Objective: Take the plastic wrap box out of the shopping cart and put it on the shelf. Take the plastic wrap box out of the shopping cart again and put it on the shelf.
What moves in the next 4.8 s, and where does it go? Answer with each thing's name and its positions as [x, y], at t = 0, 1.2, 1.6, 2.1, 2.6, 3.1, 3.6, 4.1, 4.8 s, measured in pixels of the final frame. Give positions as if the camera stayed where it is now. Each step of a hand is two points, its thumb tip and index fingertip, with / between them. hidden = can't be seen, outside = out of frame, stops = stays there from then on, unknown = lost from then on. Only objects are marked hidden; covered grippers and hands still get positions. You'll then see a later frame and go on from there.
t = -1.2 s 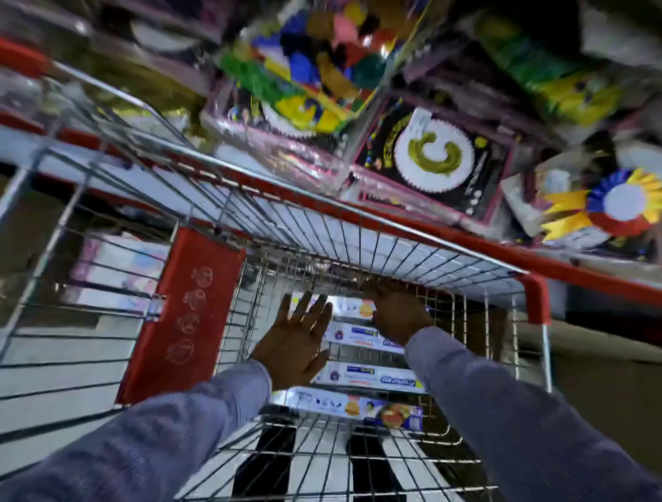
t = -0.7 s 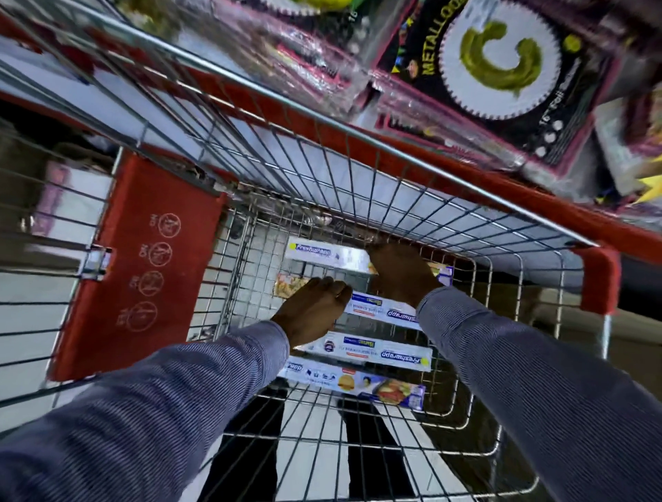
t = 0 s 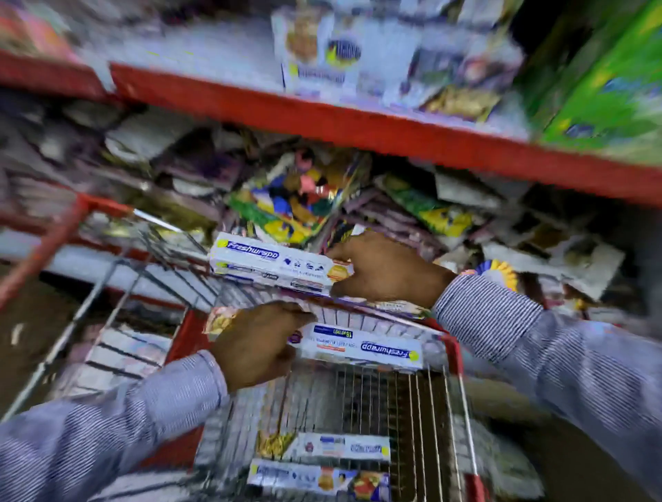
white and blue plastic wrap box: [316, 272] [393, 4] outside stops
white and blue plastic wrap box: [316, 340] [359, 42] [378, 12] [395, 15] stops
white and blue plastic wrap box: [323, 446] [323, 446] [323, 446] [323, 446] [323, 446] [323, 446] [323, 446] [331, 402] [312, 266]
white and blue plastic wrap box: [319, 479] [319, 479] [319, 479] [319, 479] [319, 479] [319, 479] [319, 479] [320, 475] [313, 355]
left hand: [293, 356]/[315, 318] [347, 53]/[366, 8] [366, 9]/outside [373, 9]/outside [390, 29]/outside [312, 337]/[308, 286] [288, 437]/[292, 406] [300, 473]/[312, 458] [308, 375]/[314, 335]
right hand: [329, 291]/[325, 265] [402, 6]/outside outside [443, 8]/[443, 5] [446, 23]/outside [370, 317]/[373, 268] [334, 447]/[329, 410] [339, 418]/[339, 392] [335, 282]/[341, 267]

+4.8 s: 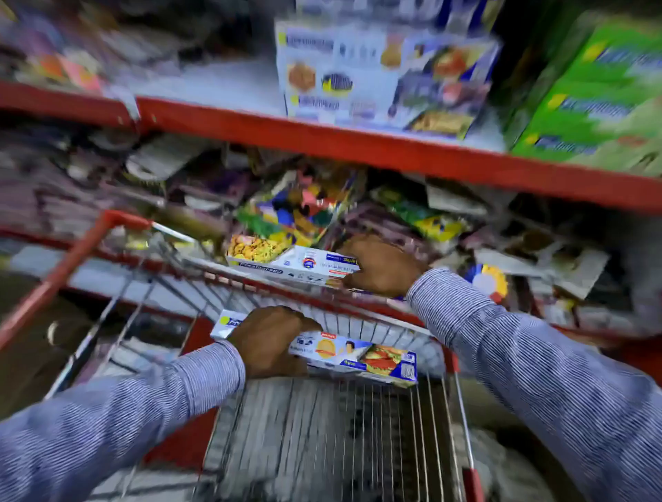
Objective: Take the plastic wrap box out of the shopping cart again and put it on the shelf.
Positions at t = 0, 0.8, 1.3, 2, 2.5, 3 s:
white and blue plastic wrap box: [313, 267] [391, 7] outside outside outside outside
white and blue plastic wrap box: [316, 349] [371, 90] [374, 46] [389, 12] [384, 5] [388, 18]
left hand: [311, 366]/[316, 332] [357, 97]/[368, 68] [367, 46]/[378, 18] [379, 13]/outside [371, 7]/outside [353, 50]/outside
right hand: [334, 281]/[340, 270] [411, 19]/[412, 6] [407, 10]/outside [430, 9]/outside [438, 9]/outside [414, 52]/outside

